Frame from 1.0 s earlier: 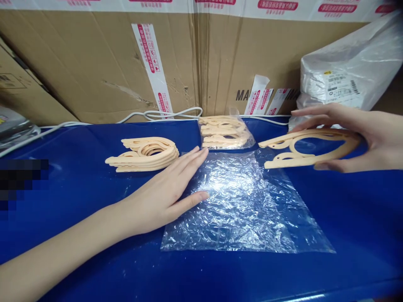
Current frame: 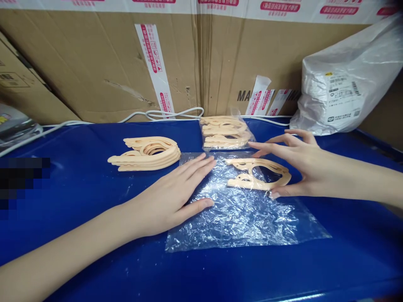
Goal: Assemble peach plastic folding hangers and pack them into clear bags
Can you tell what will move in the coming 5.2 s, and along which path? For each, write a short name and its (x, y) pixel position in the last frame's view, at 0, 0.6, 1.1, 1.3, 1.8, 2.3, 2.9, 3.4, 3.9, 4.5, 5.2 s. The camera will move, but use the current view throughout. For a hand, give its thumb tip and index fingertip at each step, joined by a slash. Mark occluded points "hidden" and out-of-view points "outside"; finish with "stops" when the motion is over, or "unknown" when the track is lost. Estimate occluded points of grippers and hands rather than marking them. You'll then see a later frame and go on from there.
peach folding hanger: (259, 174) (251, 177) (228, 176) (224, 176) (218, 175) (217, 173) (210, 168) stops
peach folding hanger: (145, 149) (145, 149) (145, 149) (145, 149) (145, 149) (145, 149) (145, 149) (145, 149) (145, 149) (144, 147) (231, 194)
left hand: (215, 203)/(216, 163) (224, 240)/(239, 200) (223, 239)/(238, 197) (222, 239)/(235, 192) (222, 232)/(239, 215) (227, 234)/(237, 206) (226, 234)/(236, 204) (224, 236)/(233, 205) (171, 173)/(180, 129) (143, 148)/(154, 127) (231, 230)/(237, 163)
right hand: (269, 194)/(248, 148) (270, 191)/(251, 153) (251, 188)/(239, 148) (248, 184)/(240, 152) (246, 183)/(241, 146) (246, 179)/(241, 150) (244, 170)/(235, 147) (255, 166)/(247, 148) (261, 173)/(253, 152) (264, 179)/(252, 159) (259, 186)/(252, 157)

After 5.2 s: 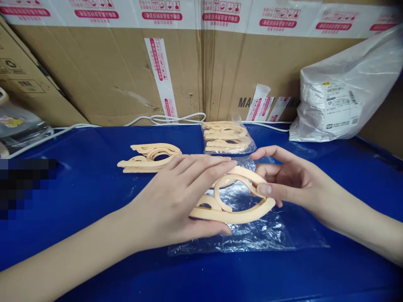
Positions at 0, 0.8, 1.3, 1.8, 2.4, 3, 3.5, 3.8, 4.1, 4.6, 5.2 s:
peach folding hanger: (229, 195) (232, 188) (294, 156) (290, 185) (245, 209) (225, 212) (215, 212) stops
clear plastic bag: (242, 227) (242, 227) (242, 227) (237, 204) (237, 204) (239, 206) (238, 206) (237, 205) (236, 206) (233, 204) (232, 204)
left hand: (229, 227)/(235, 167) (235, 220)/(225, 161) (184, 230)/(210, 169) (176, 232)/(201, 181) (200, 233)/(202, 174) (203, 234)/(203, 180) (198, 232)/(200, 182) (197, 228)/(195, 175) (196, 230)/(194, 175) (196, 214)/(193, 180) (196, 227)/(195, 184)
right hand: (254, 187)/(249, 162) (244, 216)/(233, 170) (299, 173)/(291, 112) (301, 199)/(276, 147) (273, 225)/(243, 165) (262, 212)/(234, 172) (250, 209)/(231, 173) (250, 210)/(231, 172) (250, 209)/(231, 172) (251, 186)/(242, 149) (246, 196)/(231, 165)

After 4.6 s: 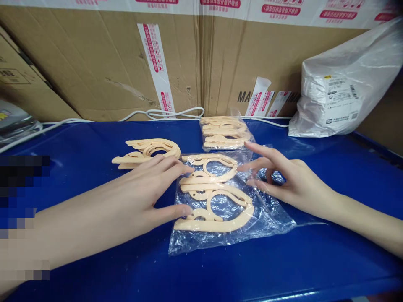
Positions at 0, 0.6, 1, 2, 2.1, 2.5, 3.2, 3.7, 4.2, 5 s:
peach folding hanger: (147, 150) (147, 150) (147, 150) (149, 151) (149, 150) (210, 169) (230, 187) (230, 188) (235, 192) hidden
left hand: (196, 211)/(192, 175) (196, 225)/(194, 179) (194, 224)/(195, 182) (143, 161)/(148, 136) (143, 159)/(148, 135) (201, 191)/(208, 149) (224, 225)/(226, 156) (223, 218)/(223, 159) (239, 225)/(224, 161) (179, 159)/(192, 158)
right hand: (253, 181)/(244, 142) (248, 192)/(232, 159) (252, 224)/(232, 169) (265, 164)/(253, 137) (265, 164)/(254, 137) (257, 181)/(244, 149) (256, 186)/(239, 152) (254, 187)/(239, 155) (246, 222)/(234, 161) unknown

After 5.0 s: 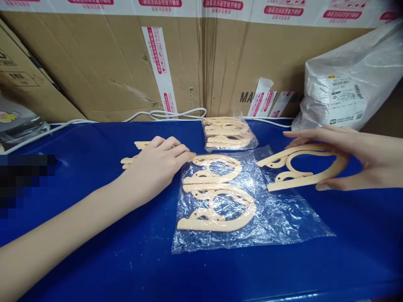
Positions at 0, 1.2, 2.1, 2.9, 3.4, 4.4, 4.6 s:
peach folding hanger: hidden (238, 165) (223, 170) (221, 170) (218, 167) stops
clear plastic bag: (241, 202) (251, 202) (247, 204) (245, 202) (238, 199) stops
left hand: (182, 158)/(194, 158) (185, 161)/(195, 162) (197, 169)/(198, 164) (205, 194)/(203, 164) (198, 181)/(199, 158) (181, 158)/(194, 152) (186, 154)/(198, 154)

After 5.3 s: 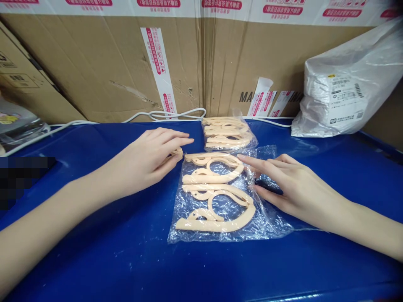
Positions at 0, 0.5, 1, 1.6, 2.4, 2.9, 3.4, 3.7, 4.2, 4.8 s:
peach folding hanger: (174, 153) (156, 152) (158, 150) (230, 190) (245, 185) (310, 167) (294, 184) (289, 186) (254, 203) (229, 207)
left hand: (184, 157)/(192, 148) (156, 162)/(166, 136) (160, 157)/(166, 130) (242, 220)/(250, 165) (229, 208)/(231, 161) (193, 187)/(198, 167) unknown
right hand: (256, 182)/(239, 157) (263, 168)/(254, 141) (274, 155)/(263, 136) (256, 219)/(248, 195) (252, 215)/(243, 168) (315, 179)/(288, 139) (311, 201)/(272, 153) (303, 208)/(267, 153) (283, 223)/(246, 169) (272, 216)/(238, 170)

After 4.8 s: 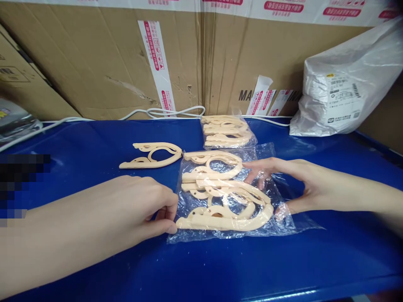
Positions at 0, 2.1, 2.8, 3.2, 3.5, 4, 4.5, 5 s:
peach folding hanger: (229, 206) (218, 205) stops
peach folding hanger: (152, 155) (152, 155) (158, 149) (217, 157) (244, 183) (238, 181) (244, 187) (250, 188)
right hand: (273, 215)/(238, 168) (256, 192)/(240, 154) (267, 173)/(252, 148) (286, 155)/(272, 136) (273, 179)/(259, 159) (269, 176)/(257, 157) (263, 229)/(251, 158) (265, 219)/(249, 161)

